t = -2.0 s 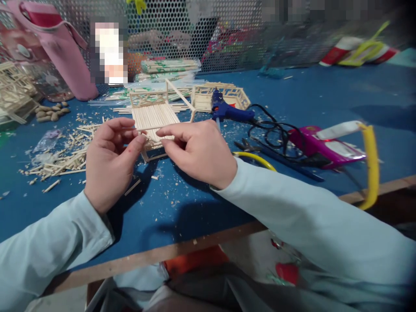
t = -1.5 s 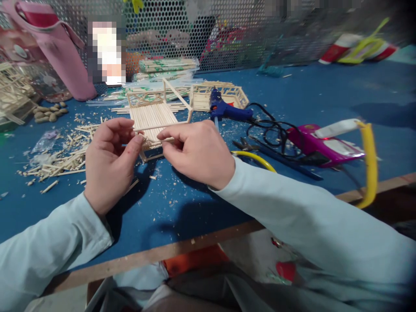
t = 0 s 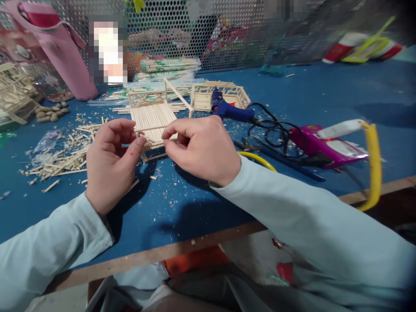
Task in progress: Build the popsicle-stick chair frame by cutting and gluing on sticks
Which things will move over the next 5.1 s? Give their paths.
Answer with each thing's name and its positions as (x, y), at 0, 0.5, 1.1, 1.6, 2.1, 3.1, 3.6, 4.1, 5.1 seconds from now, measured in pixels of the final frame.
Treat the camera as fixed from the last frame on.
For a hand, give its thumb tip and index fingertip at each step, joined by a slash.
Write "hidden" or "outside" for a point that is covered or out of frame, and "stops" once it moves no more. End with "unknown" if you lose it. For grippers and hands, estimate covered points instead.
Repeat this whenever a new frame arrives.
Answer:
wooden stick chair frame: (157, 120) (158, 123) (158, 124) (152, 119) (152, 118) (159, 120) (141, 137) (154, 131) (146, 138)
red and yellow scissors: (247, 160) (247, 160) (232, 164) (243, 158) stops
left hand: (149, 136)/(137, 125) (145, 138)/(135, 126) (146, 139)/(137, 127) (150, 137)/(140, 122) (152, 137)/(138, 119) (151, 150)/(146, 150) (112, 117)/(122, 109) unknown
right hand: (170, 140)/(161, 142) (186, 120)/(187, 121) (228, 171)/(222, 156) (163, 139)/(154, 140) (154, 141)/(145, 139) (189, 94)/(185, 101) (210, 61)/(212, 78) (191, 86)/(193, 95) (171, 142)/(173, 145)

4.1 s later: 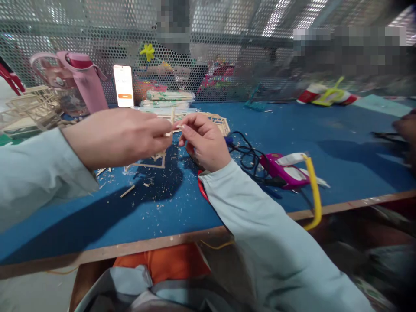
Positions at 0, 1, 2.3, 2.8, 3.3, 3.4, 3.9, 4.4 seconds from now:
wooden stick chair frame: (151, 149) (145, 153) (145, 133) (139, 132) (142, 131) (142, 132) (140, 135) (139, 135)
right hand: (177, 124)/(179, 128) (160, 158)/(163, 160) (158, 154)/(152, 155) (159, 152)/(151, 149) (167, 149)/(157, 139) (166, 149)/(156, 141) (163, 149)/(171, 156) (148, 158)/(150, 153)

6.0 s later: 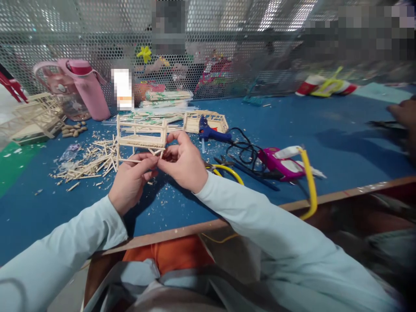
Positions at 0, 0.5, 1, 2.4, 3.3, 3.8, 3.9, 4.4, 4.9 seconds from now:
left hand: (161, 155)/(155, 157) (157, 151)/(156, 154) (160, 151)/(154, 154) (156, 151)/(155, 153) (158, 151)/(155, 155) (161, 157)/(161, 156) (160, 157)/(162, 156) (156, 173)/(157, 167) (144, 193)/(148, 189)
right hand: (152, 162)/(165, 143) (152, 156)/(166, 138) (152, 155)/(165, 139) (152, 158)/(163, 140) (156, 156)/(163, 141) (155, 155)/(161, 143) (157, 156)/(162, 143) (162, 155)/(166, 144) (158, 155)/(163, 147)

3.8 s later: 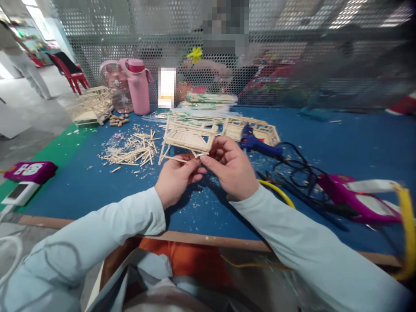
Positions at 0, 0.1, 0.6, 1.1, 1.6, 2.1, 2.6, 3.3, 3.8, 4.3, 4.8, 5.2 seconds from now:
red and yellow scissors: (268, 188) (268, 188) (268, 188) (268, 188) (268, 188) (261, 188) (253, 188) (257, 193) stops
blue-handled cutting pliers: (291, 189) (291, 189) (291, 189) (291, 189) (291, 189) (291, 189) (291, 189) (291, 189) (291, 189) (353, 177) (262, 203) (275, 182)
short wooden stick: hidden hidden hidden hidden hidden (164, 183) (171, 178) (179, 182) (171, 177) (168, 173) (231, 243) (193, 186)
left hand: (201, 160)/(203, 159) (199, 160)/(202, 159) (192, 175)/(194, 169) (178, 193)/(180, 189) (195, 175)/(188, 178) (161, 185)/(157, 184) (167, 180)/(165, 183) (176, 182)/(172, 187) (169, 178)/(166, 186) (165, 176)/(165, 184) (224, 236)/(223, 250) (194, 191)/(195, 205)
right hand: (198, 158)/(206, 146) (198, 158)/(206, 147) (201, 159)/(207, 147) (197, 157)/(204, 150) (198, 154)/(203, 146) (208, 165)/(208, 150) (254, 197)/(258, 188) (255, 193)/(254, 181) (282, 196)/(288, 193) (379, 189)/(382, 180) (259, 226)/(259, 203) (244, 221)/(229, 173)

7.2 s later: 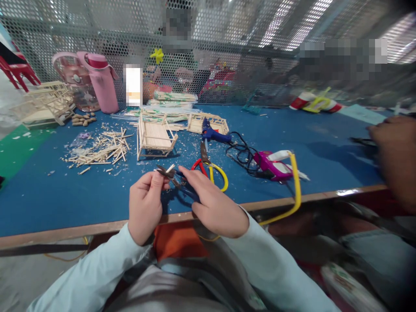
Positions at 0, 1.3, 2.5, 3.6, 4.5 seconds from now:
blue-handled cutting pliers: (176, 179) (175, 174) (166, 177) (173, 171) (189, 191)
short wooden stick: (169, 170) (164, 165) (163, 157) (161, 157) hidden
left hand: (165, 168)/(167, 185) (170, 171)/(168, 185) (151, 157)/(168, 164) (159, 152)/(160, 157) (175, 169)/(175, 180)
right hand: (194, 201)/(176, 168) (183, 179)/(178, 178) (165, 192)/(155, 182) (178, 191)/(169, 179) (203, 232)/(172, 221)

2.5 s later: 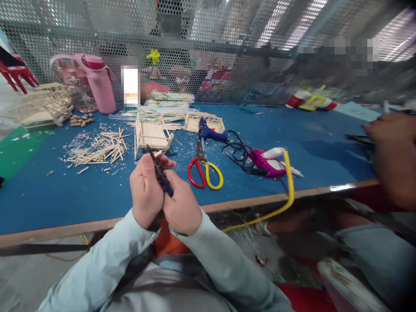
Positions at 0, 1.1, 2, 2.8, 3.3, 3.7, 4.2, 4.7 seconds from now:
red and yellow scissors: (203, 165) (203, 165) (203, 165) (203, 165) (194, 165) (203, 182) (190, 186) (184, 187)
blue-handled cutting pliers: (161, 173) (167, 168) (180, 185) (221, 160) (229, 167) stops
short wooden stick: (158, 155) (157, 155) hidden (166, 172) (165, 171) (168, 166) (170, 153) (170, 158)
left hand: (146, 155)/(164, 162) (154, 150)/(156, 155) (169, 166)/(170, 177) (161, 173)/(166, 177) (160, 173)/(166, 179) (164, 163)/(170, 176) (165, 150)/(171, 165) (164, 156)/(169, 172)
right hand: (161, 190)/(151, 180) (174, 188)/(165, 177) (196, 225)/(167, 216) (220, 164)/(224, 154) (188, 168)/(198, 159) (192, 197)/(195, 170) (174, 191)/(166, 175) (184, 210)/(161, 169)

